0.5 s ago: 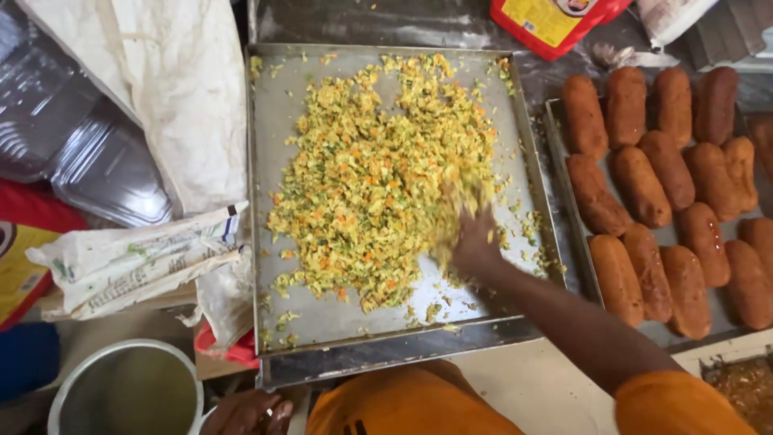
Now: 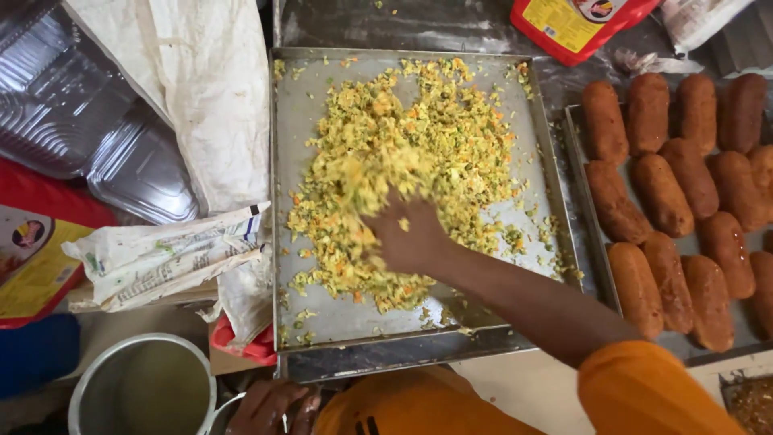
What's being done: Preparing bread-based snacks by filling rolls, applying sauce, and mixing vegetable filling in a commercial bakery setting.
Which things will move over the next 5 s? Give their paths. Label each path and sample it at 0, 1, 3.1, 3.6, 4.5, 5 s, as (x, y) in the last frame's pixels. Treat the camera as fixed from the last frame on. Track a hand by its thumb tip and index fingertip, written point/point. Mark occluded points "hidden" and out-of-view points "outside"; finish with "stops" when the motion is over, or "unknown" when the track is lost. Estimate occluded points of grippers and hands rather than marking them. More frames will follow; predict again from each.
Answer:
yellow chopped vegetable filling: (399, 181) (413, 183) (407, 206) (419, 202) (429, 190) (417, 193)
left hand: (310, 395)/(299, 391) (294, 397)/(284, 397) unknown
right hand: (389, 214)/(395, 187) (454, 196)/(469, 148) (472, 161)/(449, 135) (422, 157)/(406, 122) (392, 251)/(384, 238) (442, 243)/(446, 197)

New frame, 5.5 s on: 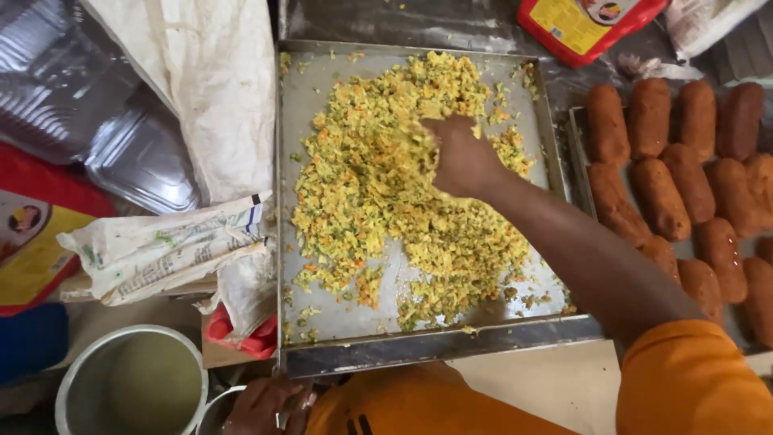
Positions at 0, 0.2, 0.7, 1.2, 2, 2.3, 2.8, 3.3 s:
yellow chopped vegetable filling: (408, 191) (412, 192) (420, 173) (412, 174) (407, 178) (416, 178) (417, 191) (416, 198)
right hand: (444, 170)/(428, 129) (419, 182)/(392, 148) (378, 281)/(369, 272) (470, 248)/(478, 193) (437, 234)/(434, 224) (469, 174)/(487, 129) (437, 168)/(456, 126) (478, 164)/(477, 158)

